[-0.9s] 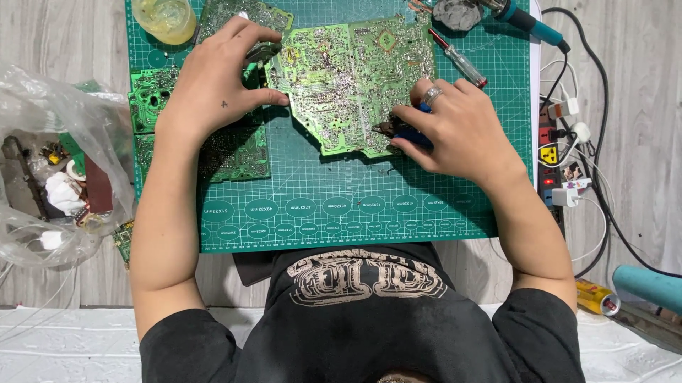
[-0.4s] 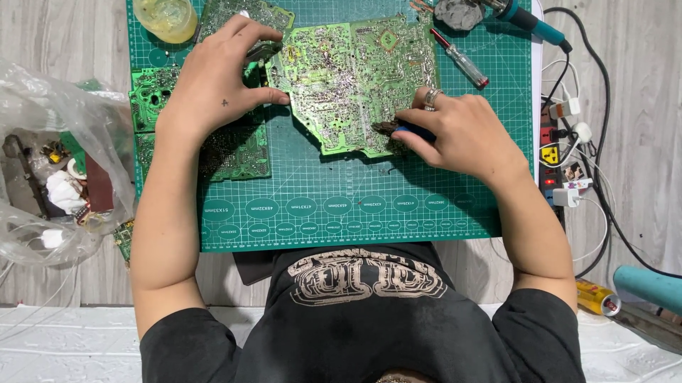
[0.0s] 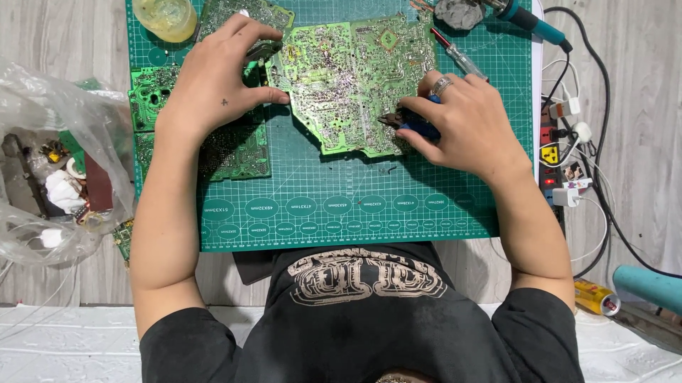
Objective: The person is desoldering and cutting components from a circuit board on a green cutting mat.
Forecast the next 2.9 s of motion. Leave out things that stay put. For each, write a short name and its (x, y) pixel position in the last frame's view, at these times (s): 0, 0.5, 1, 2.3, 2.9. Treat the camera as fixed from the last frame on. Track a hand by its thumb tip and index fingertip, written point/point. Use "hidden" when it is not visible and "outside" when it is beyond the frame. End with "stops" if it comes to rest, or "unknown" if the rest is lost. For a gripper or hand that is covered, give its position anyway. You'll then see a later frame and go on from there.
blue-handled flush cutters: (411, 121) (418, 117) (419, 118) (408, 118) (459, 71)
left hand: (289, 102)/(277, 39) (288, 101)/(276, 40) (288, 100)/(277, 39) (341, 102)/(350, 99) (324, 92)/(334, 78)
right hand: (397, 129)/(405, 102) (402, 122)/(408, 94) (403, 124)/(410, 96) (388, 124)/(397, 92) (451, 82)/(472, 45)

